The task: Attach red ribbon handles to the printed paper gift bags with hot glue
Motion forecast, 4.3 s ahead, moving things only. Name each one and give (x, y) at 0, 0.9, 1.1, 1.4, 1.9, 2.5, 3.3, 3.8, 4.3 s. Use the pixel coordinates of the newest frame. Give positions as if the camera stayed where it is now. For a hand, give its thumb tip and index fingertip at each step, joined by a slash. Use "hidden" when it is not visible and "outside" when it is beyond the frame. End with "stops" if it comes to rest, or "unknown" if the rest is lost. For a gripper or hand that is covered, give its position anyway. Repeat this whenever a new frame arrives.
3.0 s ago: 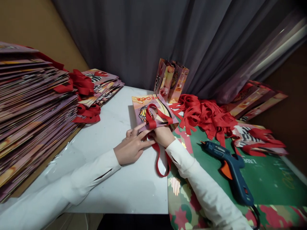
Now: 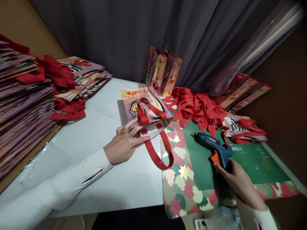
blue hot glue gun with orange trigger: (218, 149) (177, 132) (172, 128) (166, 127) (164, 127) (171, 127) (181, 128) (179, 129) (167, 130)
left hand: (133, 142)/(150, 138) (130, 145)/(149, 140) (130, 145)/(150, 140) (129, 145)/(150, 140) (128, 145)/(152, 138) (128, 145)/(150, 139) (131, 147)/(151, 139) (134, 149)/(150, 141) (135, 150)/(150, 140)
right hand: (214, 161)/(221, 161) (181, 148)/(178, 144) (176, 143)/(172, 138) (169, 142)/(168, 139) (170, 142)/(168, 140) (175, 140)/(173, 137) (185, 140)/(187, 139) (187, 139)/(190, 142) (185, 138)/(182, 136)

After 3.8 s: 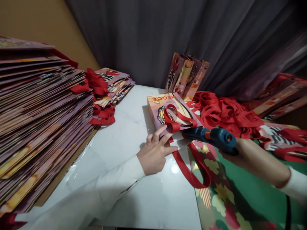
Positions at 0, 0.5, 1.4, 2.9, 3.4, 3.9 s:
blue hot glue gun with orange trigger: (215, 138) (201, 138) hidden (207, 133) (214, 131) (216, 132)
right hand: (223, 151)/(229, 154) (223, 150)/(217, 147) unknown

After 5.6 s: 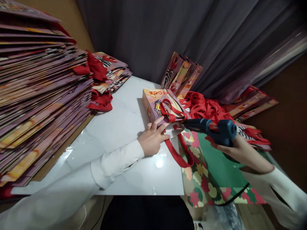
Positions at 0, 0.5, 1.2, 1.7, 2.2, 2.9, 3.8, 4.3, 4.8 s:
blue hot glue gun with orange trigger: (215, 130) (203, 134) (226, 135) (232, 156) (230, 152) (233, 155) stops
left hand: (157, 143)/(170, 138) (157, 142)/(170, 138) (160, 139)/(170, 137) (165, 137)/(171, 136) (166, 136)/(171, 135) (166, 136)/(172, 134) (161, 129)/(162, 130) (159, 130)/(163, 129) (160, 130)/(166, 128)
right hand: (211, 143)/(214, 141) (204, 148)/(203, 144) (219, 146)/(226, 147) (229, 162)/(227, 163) (230, 151)/(231, 152) (263, 122)/(241, 127) (186, 132)/(180, 126) (177, 130)/(176, 127) (178, 132)/(174, 128)

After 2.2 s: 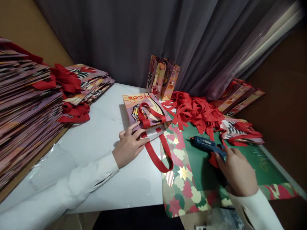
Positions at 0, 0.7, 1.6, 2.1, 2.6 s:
left hand: (145, 142)/(150, 141) (144, 141)/(151, 139) (138, 135)/(142, 135) (138, 136)/(143, 134) (139, 136)/(146, 134)
right hand: (213, 151)/(216, 151) (237, 117)/(220, 124) (168, 135)/(162, 130) (160, 134)/(160, 130) (160, 135)/(158, 132)

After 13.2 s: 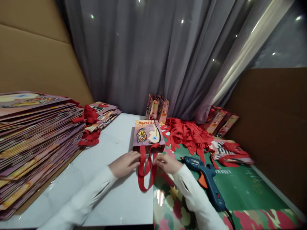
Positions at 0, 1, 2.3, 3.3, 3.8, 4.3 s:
printed paper gift bag with red ribbon handles: (148, 135) (146, 138) (148, 136) (131, 142) (141, 132) (138, 170)
right hand: (156, 157)/(154, 158) (167, 138)/(166, 136) (158, 144)/(159, 143) (180, 136)/(182, 141) (166, 138)/(159, 139) (151, 148)/(151, 148)

